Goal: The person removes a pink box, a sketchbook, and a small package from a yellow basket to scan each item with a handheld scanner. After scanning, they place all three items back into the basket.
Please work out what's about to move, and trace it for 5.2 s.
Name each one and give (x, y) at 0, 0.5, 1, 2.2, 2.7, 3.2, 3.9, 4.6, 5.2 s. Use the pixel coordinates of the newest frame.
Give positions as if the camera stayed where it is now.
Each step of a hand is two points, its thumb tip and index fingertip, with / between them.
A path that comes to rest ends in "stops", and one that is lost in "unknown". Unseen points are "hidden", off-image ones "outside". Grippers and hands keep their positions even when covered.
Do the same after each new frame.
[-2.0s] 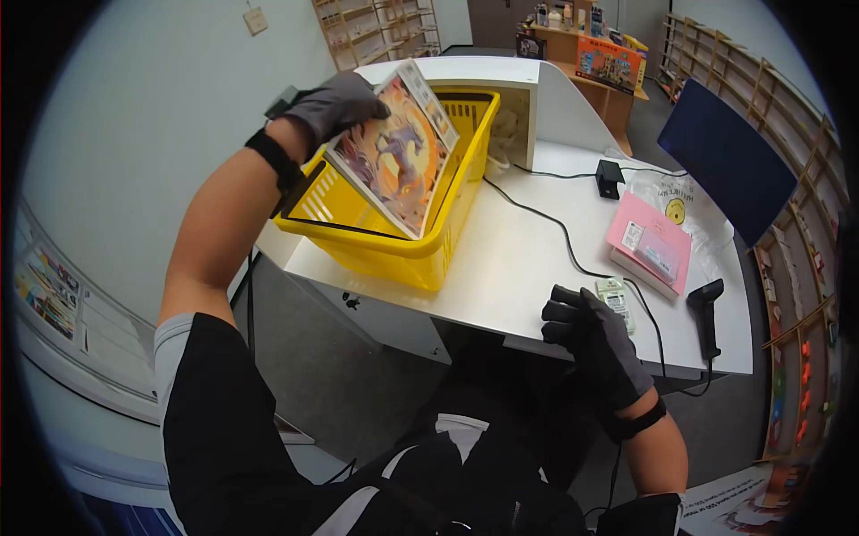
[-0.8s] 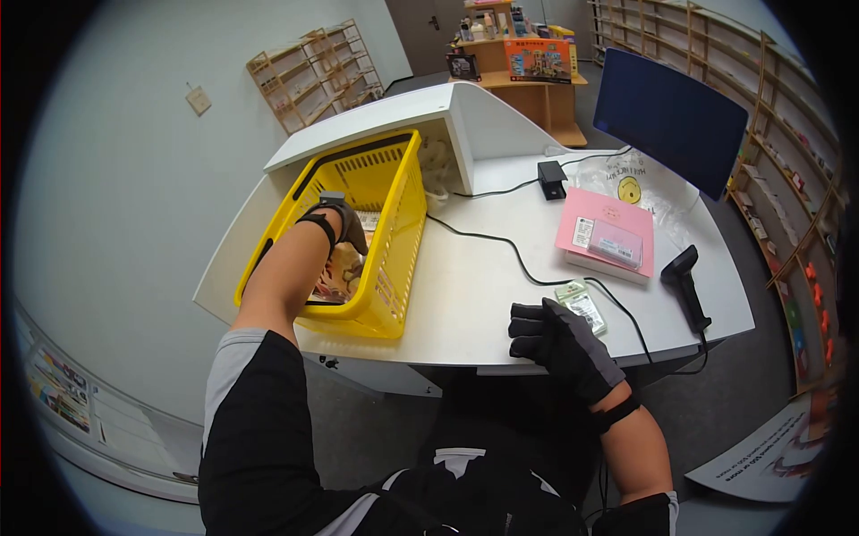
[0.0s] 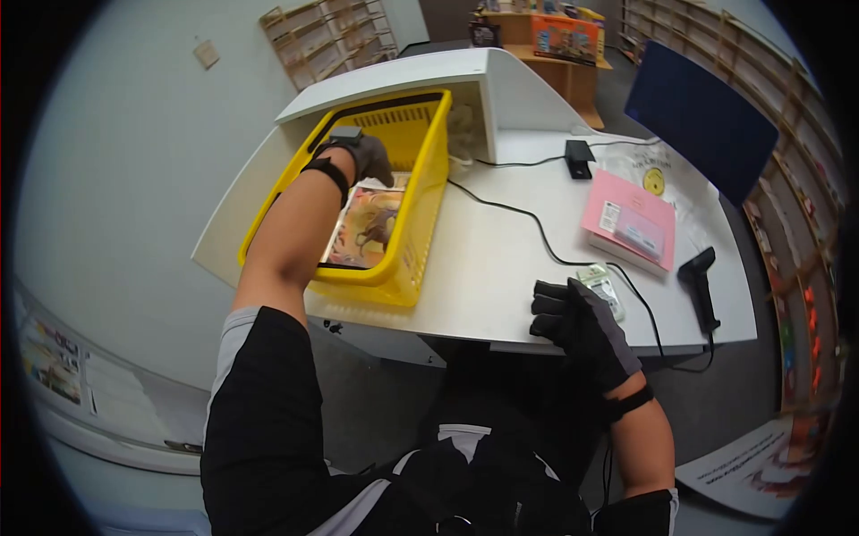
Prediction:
sketchbook with colorful illustrated cover: (365, 224) (372, 227) (395, 216) (374, 229) (374, 229) (374, 229) (374, 229) hidden hidden
small green and white packet: (601, 291) (601, 291) (601, 291) (595, 285) (598, 283) (538, 249) (558, 236) (595, 304) (622, 303)
left hand: (389, 184)/(367, 175) (406, 175)/(395, 160) (395, 183)/(389, 166) (409, 180)/(395, 173) (407, 149)/(391, 152) (501, 153)/(464, 143) (567, 276)/(527, 262) (629, 241)/(627, 193) (630, 258)/(641, 217)
right hand: (570, 279)/(536, 290) (568, 279)/(536, 290) (569, 283)/(536, 291) (585, 302)/(612, 275) (586, 300)/(617, 269) (526, 275)/(578, 194) (540, 274)/(601, 198) (598, 320)/(631, 276) (619, 320)/(637, 281)

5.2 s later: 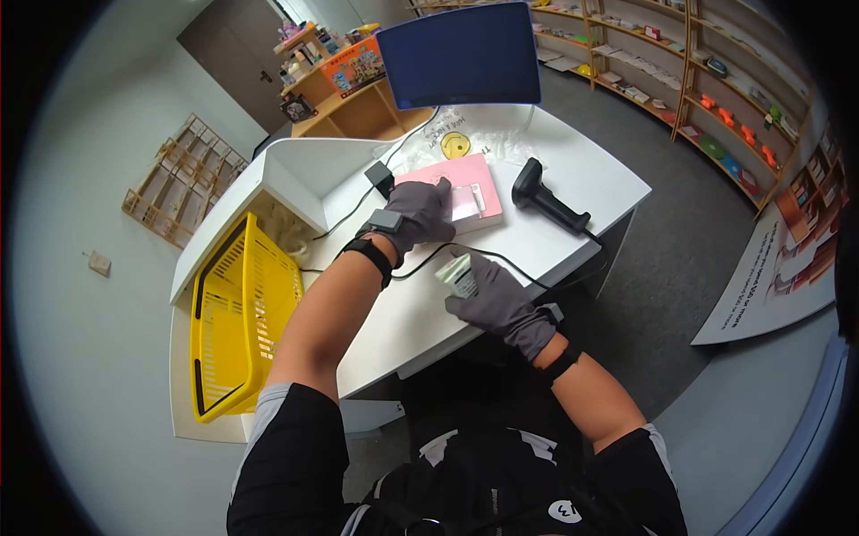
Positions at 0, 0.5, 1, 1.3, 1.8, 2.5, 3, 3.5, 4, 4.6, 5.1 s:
small green and white packet: (459, 276) (494, 244) (497, 240) (490, 244) (500, 246) (506, 243) (512, 241) hidden hidden hidden hidden
small clear pale pink case: (463, 202) (470, 228) (476, 249) (476, 244) (487, 256) (490, 255) (494, 254) hidden hidden hidden hidden
pink blister card package: (454, 181) (454, 181) (454, 181) (454, 181) (454, 181) (445, 190) (438, 196) (529, 248) (521, 250) (499, 242) (496, 240)
pale pink box: (472, 224) (472, 224) (472, 224) (472, 224) (472, 224) (472, 224) (472, 224) (472, 224) (472, 224) (458, 206) (446, 209)
left hand: (448, 232)/(441, 191) (460, 234)/(445, 188) (481, 272)/(472, 231) (475, 257)/(464, 249) (457, 224)/(447, 228) (423, 208)/(411, 223) (426, 239)/(422, 239) (475, 298)/(462, 289) (456, 214)/(429, 189) (479, 173)/(447, 181) (460, 171)/(430, 173)
right hand: (450, 296)/(452, 251) (489, 237)/(471, 229) (492, 231)/(474, 219) (485, 238)/(470, 225) (487, 236)/(466, 233) (496, 233)/(472, 230) (508, 231)/(472, 229) (515, 228)/(483, 226) (511, 227)/(481, 224) (498, 237)/(478, 232) (498, 232)/(472, 233)

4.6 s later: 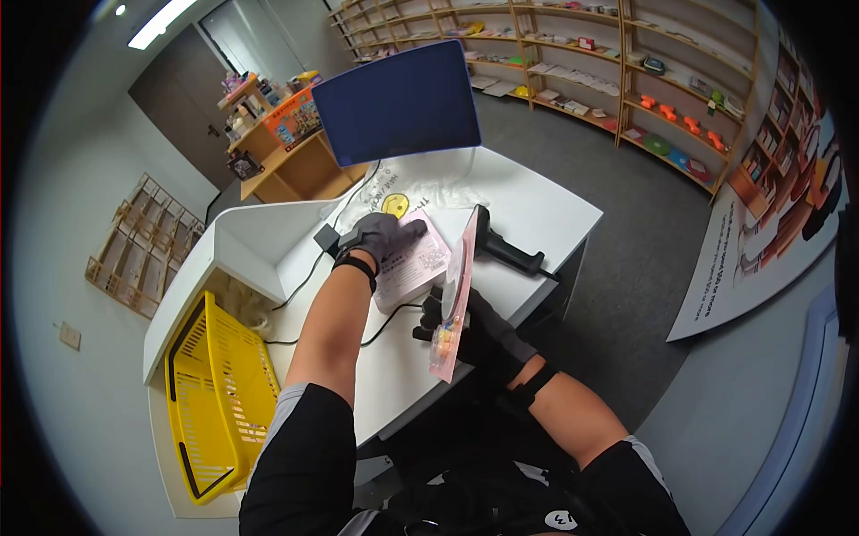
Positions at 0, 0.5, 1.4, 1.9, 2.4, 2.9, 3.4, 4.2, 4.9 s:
pink blister card package: (455, 295) (450, 293) (469, 294) (471, 291) (485, 283) (491, 282) (444, 308) (189, 336) (207, 389)
pale pink box: (409, 261) (390, 272) (105, 401) (164, 405) (232, 386) (251, 384) (241, 397) (222, 427) (222, 427)
left hand: (425, 226)/(395, 237) (406, 230)/(377, 234) (122, 267)/(125, 259) (167, 351)/(158, 349) (219, 355)/(220, 357) (234, 363)/(228, 359) (280, 262)/(260, 253) (188, 299)/(195, 289) (195, 365)/(199, 363)
right hand: (452, 294)/(431, 290) (452, 289)/(426, 292) (465, 285)/(435, 289) (468, 275)/(441, 283) (470, 261)/(445, 282) (495, 254)/(472, 284) (450, 286)/(428, 295) (464, 278)/(428, 287) (466, 278)/(431, 286)

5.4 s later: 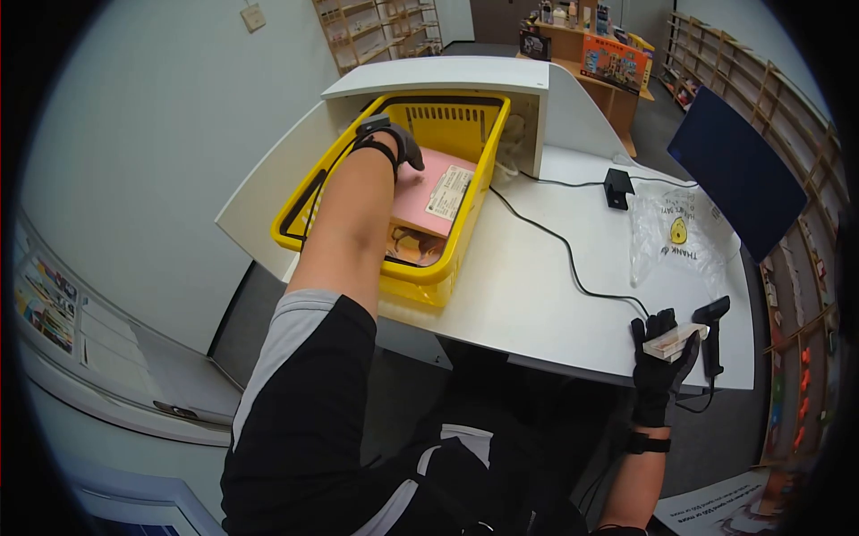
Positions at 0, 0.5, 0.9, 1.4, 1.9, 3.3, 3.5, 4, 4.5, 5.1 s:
small green and white packet: (690, 338) (688, 325) (686, 310) (670, 192) (451, 136) hidden hidden hidden hidden hidden
small clear pale pink case: (668, 343) (663, 341) (648, 334) (632, 242) (426, 158) hidden hidden hidden hidden hidden
left hand: (414, 169)/(401, 159) (538, 111)/(509, 108) (686, 343)/(653, 296) (670, 234)/(627, 201) (448, 145)/(435, 133) (431, 144)/(419, 149) (449, 133)/(446, 145) (460, 136)/(454, 146) (437, 140)/(438, 150) (461, 181)/(433, 176)
right hand: (695, 335)/(673, 311) (693, 327)/(668, 311) (649, 313)/(659, 299) (647, 331)/(671, 284) (662, 320)/(633, 306) (659, 321)/(636, 311) (657, 320)/(637, 314) (656, 319)/(632, 310) (663, 323)/(638, 308) (661, 316)/(629, 306)

